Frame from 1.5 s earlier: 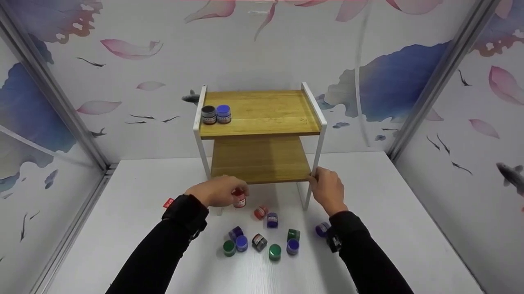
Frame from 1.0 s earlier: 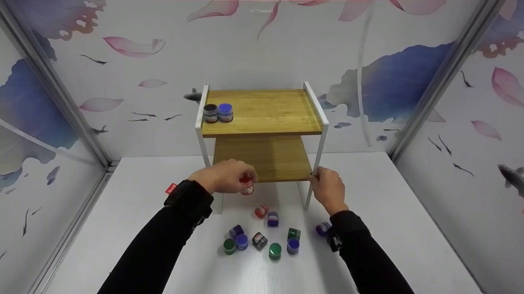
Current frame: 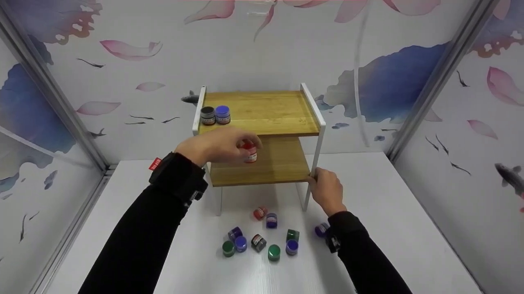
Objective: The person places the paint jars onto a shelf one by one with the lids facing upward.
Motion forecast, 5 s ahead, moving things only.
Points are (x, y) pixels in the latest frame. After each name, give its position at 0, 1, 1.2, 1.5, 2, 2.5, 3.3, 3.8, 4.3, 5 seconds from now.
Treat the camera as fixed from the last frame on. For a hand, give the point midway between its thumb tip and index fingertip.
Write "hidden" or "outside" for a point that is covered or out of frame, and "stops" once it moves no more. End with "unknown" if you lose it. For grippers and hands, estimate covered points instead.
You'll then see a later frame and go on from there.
red paint jar: (250, 153) (237, 115) stops
left hand: (259, 154) (249, 115) (249, 114) (250, 114) (249, 113) (249, 110) (241, 126) (244, 157) (240, 200) (232, 235)

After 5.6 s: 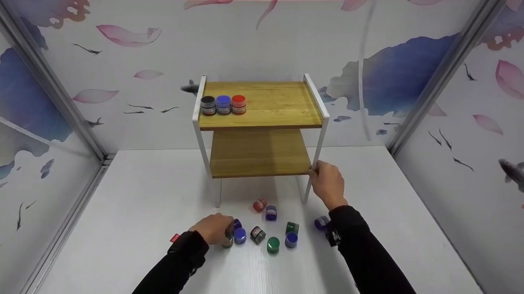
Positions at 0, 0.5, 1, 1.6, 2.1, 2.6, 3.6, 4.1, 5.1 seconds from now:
green paint jar: (228, 240) (227, 237) (226, 235) (224, 234) (222, 234) (223, 233) (225, 225) (226, 219) (232, 209)
left hand: (235, 239) (234, 236) (234, 239) (232, 239) (231, 237) (231, 234) (234, 223) (236, 219) (242, 209)

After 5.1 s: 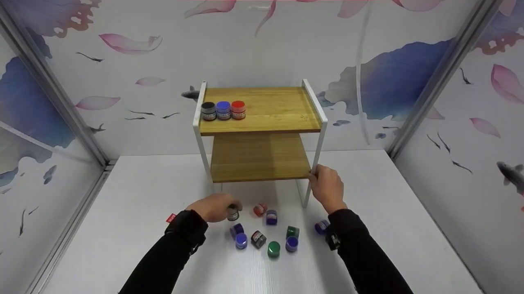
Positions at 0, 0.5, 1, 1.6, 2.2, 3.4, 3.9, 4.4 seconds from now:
green paint jar: (232, 213) (238, 201) (250, 188) (258, 170) (265, 141) (256, 111) stops
left hand: (242, 213) (249, 201) (259, 188) (268, 170) (274, 140) (260, 112) stops

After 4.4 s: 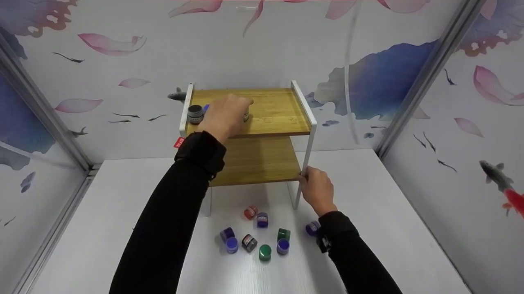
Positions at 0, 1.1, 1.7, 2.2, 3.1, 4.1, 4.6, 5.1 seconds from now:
left hand: (249, 114) (245, 141) (241, 176) (236, 200) (232, 228) (232, 233) (227, 230) (230, 227)

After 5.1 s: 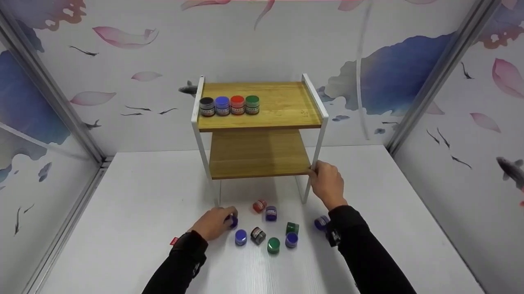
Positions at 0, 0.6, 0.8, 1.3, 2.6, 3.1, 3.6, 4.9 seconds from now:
purple paint jar: (232, 221) (232, 221) (231, 221) (231, 221) (233, 214) (233, 205) (239, 201) (266, 167)
left hand: (239, 219) (240, 219) (239, 219) (239, 219) (241, 212) (241, 202) (249, 198) (274, 168)

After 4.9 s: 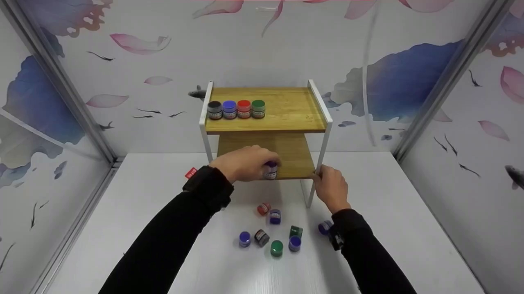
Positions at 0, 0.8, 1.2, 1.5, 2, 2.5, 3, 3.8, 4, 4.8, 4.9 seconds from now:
purple paint jar: (270, 170) (273, 129) (273, 117) (275, 114) (275, 111) (276, 111) (272, 110) stops
left hand: (278, 171) (282, 130) (283, 115) (283, 111) (282, 112) (281, 109) (277, 109) (270, 149) (266, 166) (255, 213) (255, 216)

